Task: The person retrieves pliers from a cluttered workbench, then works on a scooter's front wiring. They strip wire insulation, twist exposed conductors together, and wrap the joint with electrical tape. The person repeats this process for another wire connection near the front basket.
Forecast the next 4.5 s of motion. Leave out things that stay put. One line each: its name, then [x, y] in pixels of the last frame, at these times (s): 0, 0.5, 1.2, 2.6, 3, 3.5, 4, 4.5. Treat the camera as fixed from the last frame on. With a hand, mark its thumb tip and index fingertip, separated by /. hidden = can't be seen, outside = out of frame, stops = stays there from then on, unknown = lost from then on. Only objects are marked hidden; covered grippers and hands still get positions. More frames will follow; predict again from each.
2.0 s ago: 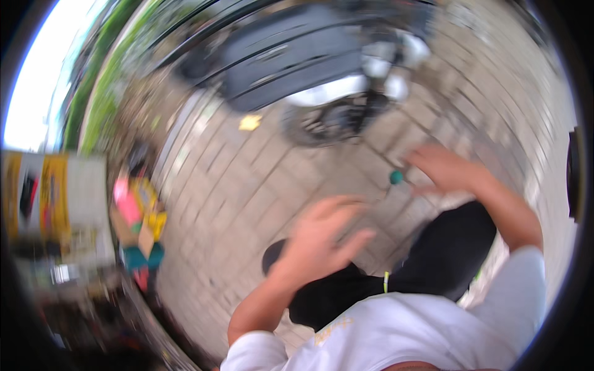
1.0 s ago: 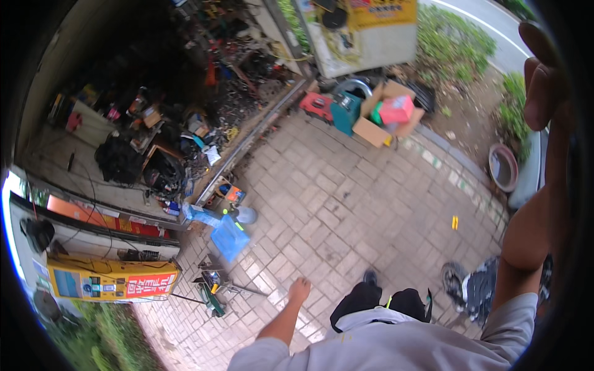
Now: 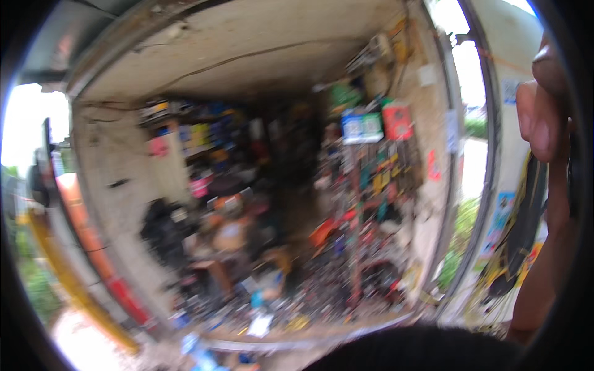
left hand: outside [279, 366]/[279, 367] outside [329, 362]/[325, 364] [324, 361]/[320, 361] [319, 355]/[324, 359] [324, 361]/[325, 361] [321, 360]/[325, 364]
right hand: [492, 55]/[488, 23] [404, 121]/[408, 105] [376, 203]/[377, 201] [373, 275]/[373, 276] [369, 275]/[368, 270] [364, 276]/[362, 273] [367, 276]/[366, 269] [368, 274]/[366, 268]

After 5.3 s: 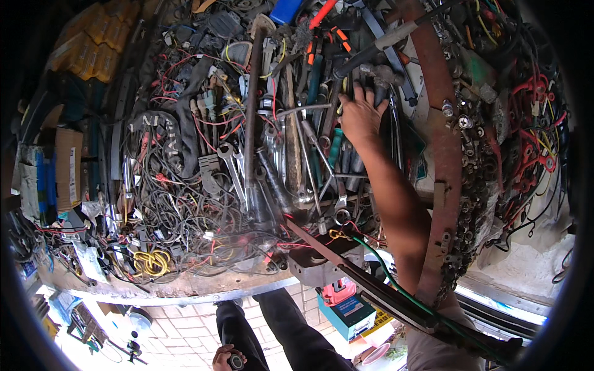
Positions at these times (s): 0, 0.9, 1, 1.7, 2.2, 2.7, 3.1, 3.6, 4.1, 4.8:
yellow and black cutting pliers: [344, 93] [335, 83] [337, 85] [385, 183] [290, 364] outside outside outside outside outside
small black tape roll: [236, 361] [235, 361] [233, 362] outside outside outside outside outside outside outside
left hand: [229, 352]/[234, 345] [226, 352]/[231, 347] [225, 352]/[230, 347] [238, 359]/[241, 354] outside/[275, 364] outside outside outside outside outside
right hand: [342, 118]/[341, 96] [320, 70]/[332, 65] [328, 60]/[334, 57] [423, 201]/[414, 195] outside/[319, 370] outside outside outside outside outside

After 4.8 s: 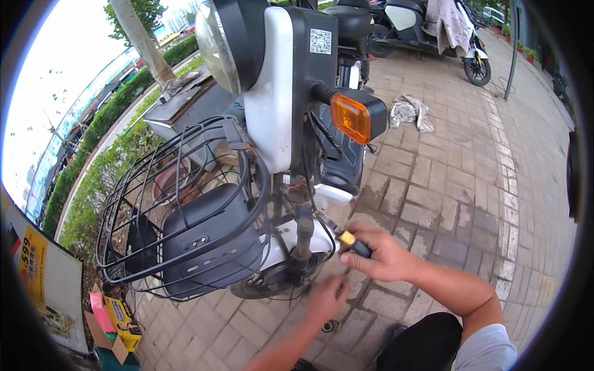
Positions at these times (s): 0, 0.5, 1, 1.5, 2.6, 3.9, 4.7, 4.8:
yellow and black cutting pliers: [348, 239] [354, 211] [343, 190] [333, 192] [339, 185] [345, 207] [350, 194] [349, 195]
thin red wire: [297, 185] [296, 186] [311, 179] [309, 178] hidden [291, 180] [298, 178] [297, 177]
left hand: [345, 289]/[340, 286] [293, 192]/[285, 180] [307, 186]/[306, 176] [308, 185]/[305, 173] [283, 181]/[283, 174] [300, 191]/[295, 181] [316, 188]/[317, 176] [315, 187]/[317, 177]
right hand: [341, 261]/[343, 246] [352, 224]/[357, 207] [361, 214]/[355, 188] [356, 215]/[351, 191] [330, 210]/[333, 200] [351, 237]/[347, 226] [362, 224]/[359, 205] [359, 226]/[357, 209]

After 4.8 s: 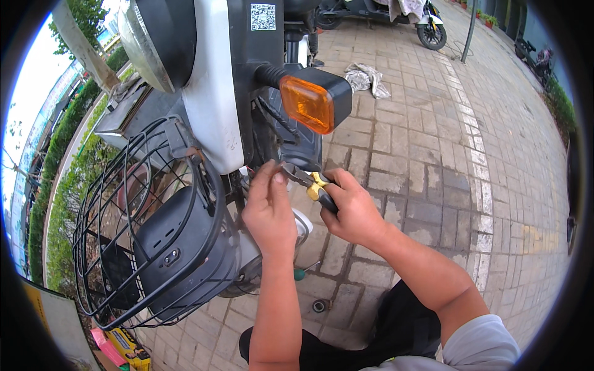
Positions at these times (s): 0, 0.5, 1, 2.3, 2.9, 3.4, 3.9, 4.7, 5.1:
yellow and black cutting pliers: [315, 185] [309, 182] [307, 191] [371, 247] [375, 251] stops
thin red wire: [254, 171] [253, 171] [252, 171] [252, 181] [252, 181] [245, 170] [240, 168] [238, 172] [249, 179]
left hand: [276, 176]/[275, 165] [275, 178]/[275, 171] [274, 177]/[277, 175] [299, 271]/[296, 266] [270, 306]/[262, 297] [285, 295]/[277, 285] [286, 303]/[278, 294] [288, 305]/[281, 294] [267, 225]/[262, 211]
right hand: [329, 208]/[324, 190] [325, 202]/[321, 185] [325, 222]/[312, 217] [344, 265]/[345, 263] [314, 246]/[309, 255] [242, 184]/[250, 167] [233, 172]/[241, 167] [241, 181]/[244, 174] [267, 184]/[267, 174]

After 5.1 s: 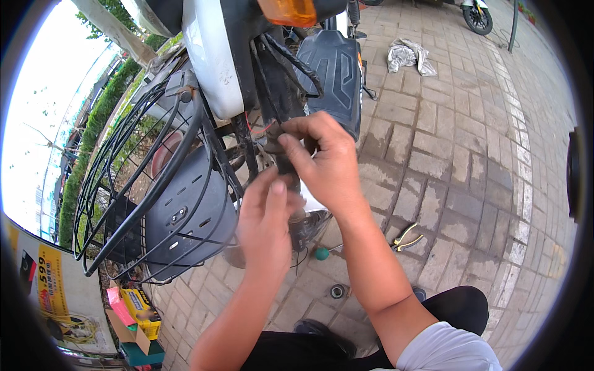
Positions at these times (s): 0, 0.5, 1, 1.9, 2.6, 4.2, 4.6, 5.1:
left hand: [280, 187]/[279, 173] [260, 145]/[261, 139] [259, 141]/[271, 135] [254, 146]/[267, 138] [256, 142]/[264, 134] [252, 126]/[260, 120] [261, 144]/[272, 136] [255, 136]/[266, 126]
right hand: [284, 140]/[284, 128] [279, 155]/[280, 149] [279, 155]/[288, 159] [288, 155]/[280, 147] [278, 147]/[283, 148] [278, 152]/[284, 154] stops

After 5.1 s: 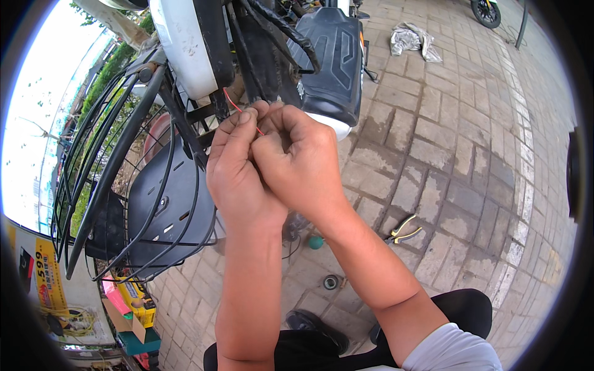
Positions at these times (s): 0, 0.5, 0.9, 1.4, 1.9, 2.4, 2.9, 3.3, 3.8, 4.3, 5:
yellow and black cutting pliers: [401, 231] [401, 231] [401, 231] [401, 231] [401, 231] [401, 231] [401, 231] [401, 231] [401, 231] [402, 237] [312, 271]
thin red wire: [239, 109] [241, 106] [235, 112] [241, 109] [247, 120] [241, 103] stops
thin black wire: [291, 253] [291, 253] [291, 253] [291, 253] [291, 253] [291, 253] [291, 253] [272, 266] [297, 250] [291, 266] [298, 244]
left hand: [237, 118]/[251, 107] [247, 124]/[255, 116] [245, 129]/[253, 118] [240, 112]/[249, 104] [234, 112]/[245, 100] [242, 117]/[256, 108] [288, 294]/[284, 287] [313, 280]/[304, 256] [288, 258]/[293, 257] [294, 270]/[302, 268] [305, 246]/[312, 237]
right hand: [263, 132]/[268, 137] [265, 129]/[265, 135] [262, 130]/[274, 145] [268, 132]/[275, 141] [274, 135]/[273, 138] [278, 133]/[272, 141] [330, 212]/[331, 227] [296, 262]/[286, 262] [290, 289]/[287, 279] [411, 240]/[414, 231] [377, 283]/[350, 275]

